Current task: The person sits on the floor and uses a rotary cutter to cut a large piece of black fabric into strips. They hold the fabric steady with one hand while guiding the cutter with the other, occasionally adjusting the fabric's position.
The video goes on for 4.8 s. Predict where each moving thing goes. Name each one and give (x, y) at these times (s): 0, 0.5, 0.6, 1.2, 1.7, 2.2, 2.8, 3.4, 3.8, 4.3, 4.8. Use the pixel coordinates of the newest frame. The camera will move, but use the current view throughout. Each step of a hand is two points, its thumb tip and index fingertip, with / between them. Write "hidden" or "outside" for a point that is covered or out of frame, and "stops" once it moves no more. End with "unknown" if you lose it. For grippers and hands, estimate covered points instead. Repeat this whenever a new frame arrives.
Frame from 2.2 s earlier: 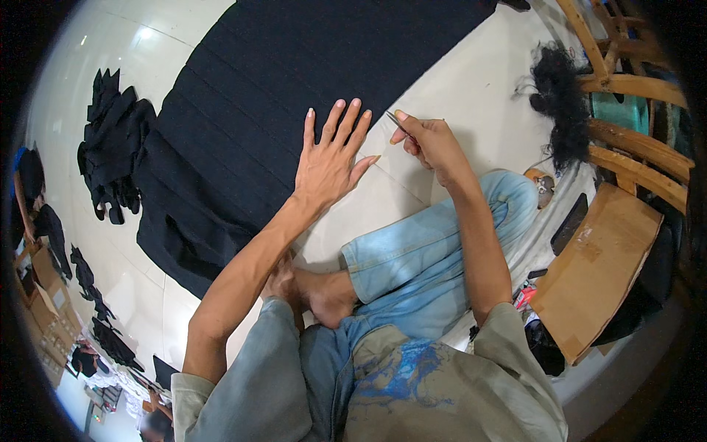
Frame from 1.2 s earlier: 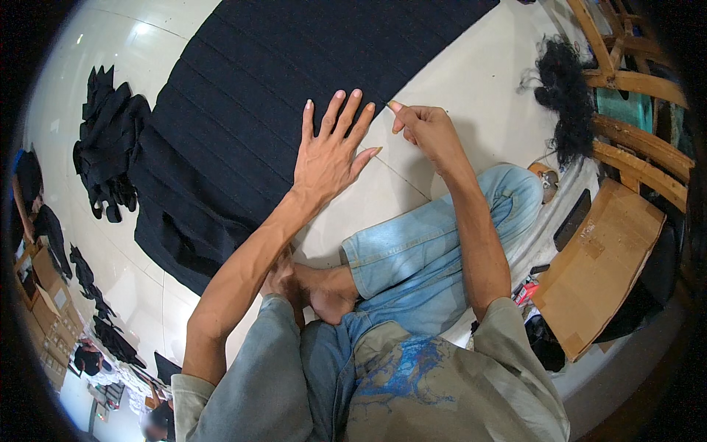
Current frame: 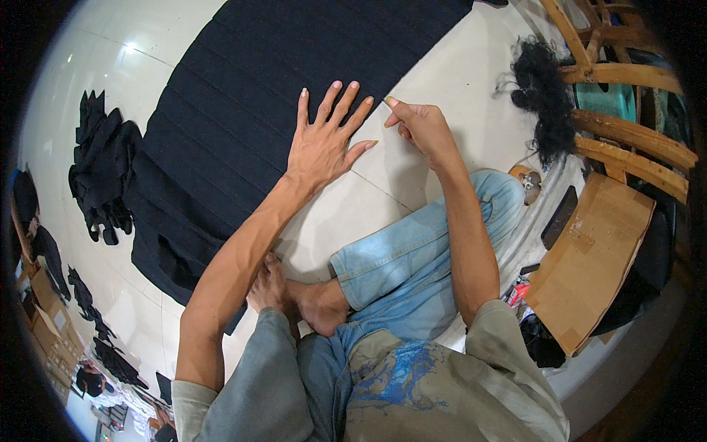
small thread snips: (391, 105) (390, 105) (390, 105) (390, 105) (413, 112) (402, 98) (396, 94) (394, 95) (411, 99) (422, 85) (431, 84)
large black fabric panel: (268, 102) (268, 103) (268, 103) (269, 104) (271, 102) (291, 76) (289, 75) (295, 64) (298, 57) (284, 60) (249, 100)
right hand: (391, 101)/(391, 125) (389, 102)/(394, 126) (389, 102)/(394, 125) (389, 102)/(392, 124) (416, 107)/(414, 130) (405, 91)/(402, 115) (397, 91)/(399, 119) (396, 93)/(399, 119) (411, 97)/(416, 117) (411, 78)/(421, 96) (420, 84)/(428, 95)

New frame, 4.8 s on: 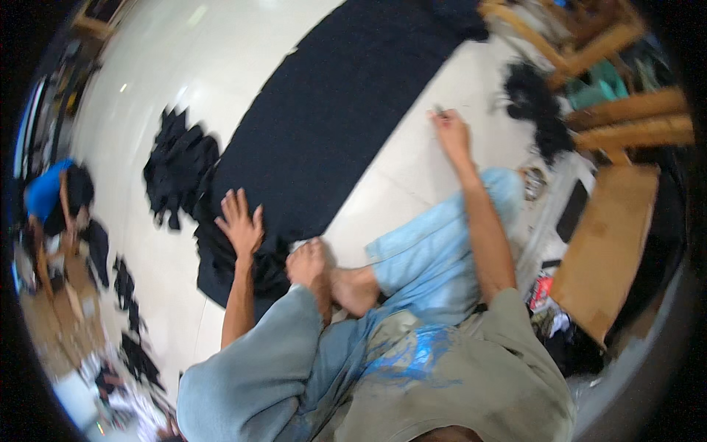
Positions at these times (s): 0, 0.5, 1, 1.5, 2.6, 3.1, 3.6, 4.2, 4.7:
small thread snips: (441, 113) (430, 88) (429, 79) (384, 175) (384, 167) (383, 167) (396, 167) (392, 148) (393, 147)
large black fabric panel: (307, 133) (310, 154) (311, 150) (307, 145) (312, 175) (312, 175) (313, 168) (319, 155) (318, 158)
left hand: (257, 209)/(239, 190) (295, 184)/(283, 155) (359, 163)/(382, 160) (365, 166)/(372, 164) (382, 148)/(385, 145) (379, 149)/(382, 145) (386, 137)/(391, 140) (389, 132)/(392, 130) (391, 129)/(394, 127)
right hand: (431, 113)/(441, 123) (411, 84)/(427, 71) (415, 72)/(425, 75) (386, 172)/(390, 193) (383, 164)/(390, 183) (384, 166)/(391, 185) (397, 166)/(404, 184) (391, 146)/(399, 165) (391, 146)/(399, 163)

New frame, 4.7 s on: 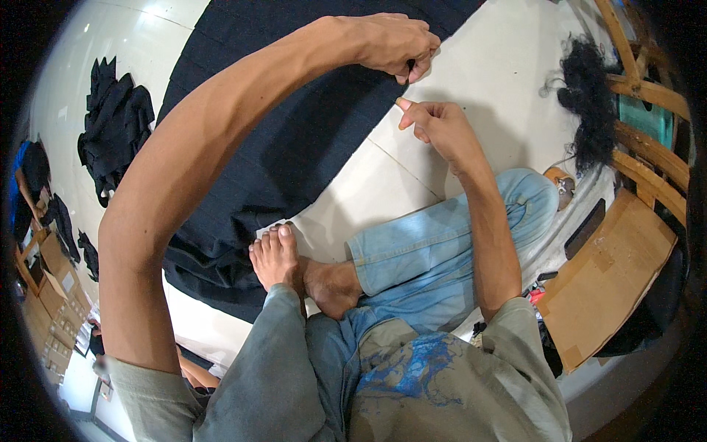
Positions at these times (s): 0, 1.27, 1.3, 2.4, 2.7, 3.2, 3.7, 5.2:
small thread snips: (402, 105) (428, 77) (427, 78) (440, 83) (452, 57) (439, 59) (438, 58) hidden
large black fabric panel: (285, 107) (303, 80) (304, 81) (306, 78) (313, 68) (317, 64) (314, 65) (315, 54)
left hand: (402, 75)/(409, 73) (417, 54)/(423, 55) (417, 55)/(422, 55) (417, 50)/(431, 54) (434, 29)/(445, 34) (439, 34)/(439, 33) (442, 34)/(442, 33) (270, 197)/(249, 156)
right hand: (401, 104)/(407, 128) (432, 75)/(436, 101) (429, 77)/(433, 102) (444, 80)/(449, 107) (456, 53)/(451, 80) (440, 58)/(443, 83) (438, 56)/(445, 82) outside

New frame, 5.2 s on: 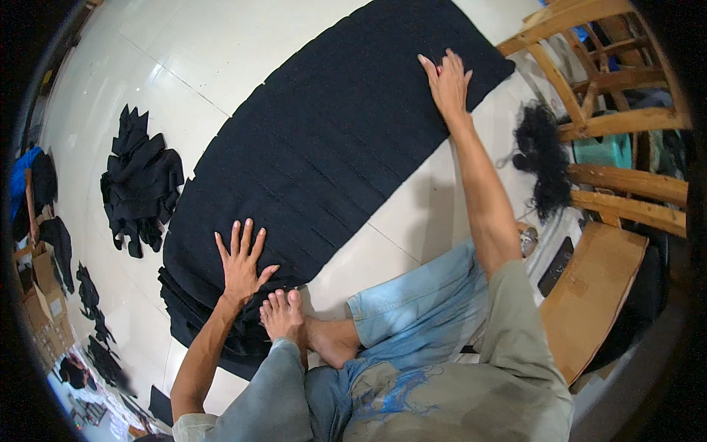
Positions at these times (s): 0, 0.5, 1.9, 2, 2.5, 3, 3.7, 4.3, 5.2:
small thread snips: hidden hidden (349, 225) (352, 221) (348, 220) (346, 219) (363, 203) (354, 208) (355, 211)
large black fabric panel: (320, 149) (284, 167) (277, 214) (278, 210) (274, 212) (272, 215) (276, 193) stops
left hand: (279, 267)/(263, 230) (285, 243)/(276, 209) (342, 201)/(347, 196) (342, 200)/(349, 195) (346, 199)/(348, 198) (345, 199)/(346, 198) (340, 225)/(320, 180) unknown
right hand: (422, 59)/(439, 64) (407, 14)/(424, 20) (352, 225)/(349, 239) (355, 222)/(352, 235) (348, 219)/(353, 236) (346, 218)/(354, 235) (364, 199)/(366, 220) (354, 208)/(362, 226) (354, 210)/(362, 227)

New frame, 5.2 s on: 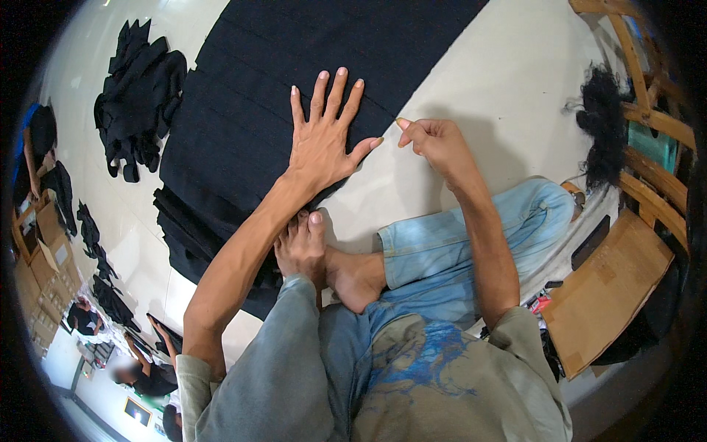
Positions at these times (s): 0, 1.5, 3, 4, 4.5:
small thread snips: (402, 124) (421, 98) (436, 77) (436, 78) (450, 71)
large black fabric panel: (300, 97) (307, 85) (316, 55) (321, 52) (324, 51)
left hand: (380, 142)/(361, 83) (394, 101)/(357, 53) (410, 78)/(374, 26) unknown
right hand: (403, 121)/(408, 144) (424, 95)/(422, 119) (438, 75)/(440, 98) (440, 79)/(445, 102) (456, 68)/(450, 91)

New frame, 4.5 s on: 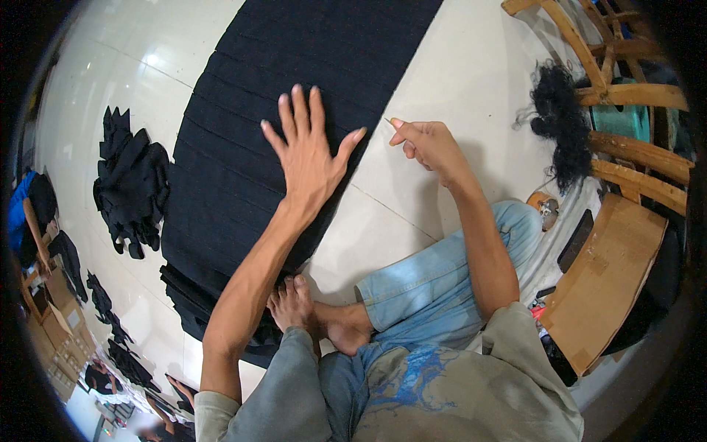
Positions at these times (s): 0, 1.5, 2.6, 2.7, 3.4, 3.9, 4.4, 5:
small thread snips: (392, 124) (384, 128) (385, 136) (384, 137) (382, 137) (382, 139) (398, 113) (394, 115)
right hand: (396, 121)/(397, 143) (383, 128)/(395, 146) (383, 135)/(393, 156) (384, 136)/(395, 159) (382, 135)/(396, 160) (384, 138)/(397, 159) (399, 112)/(403, 135) (394, 115)/(405, 135)

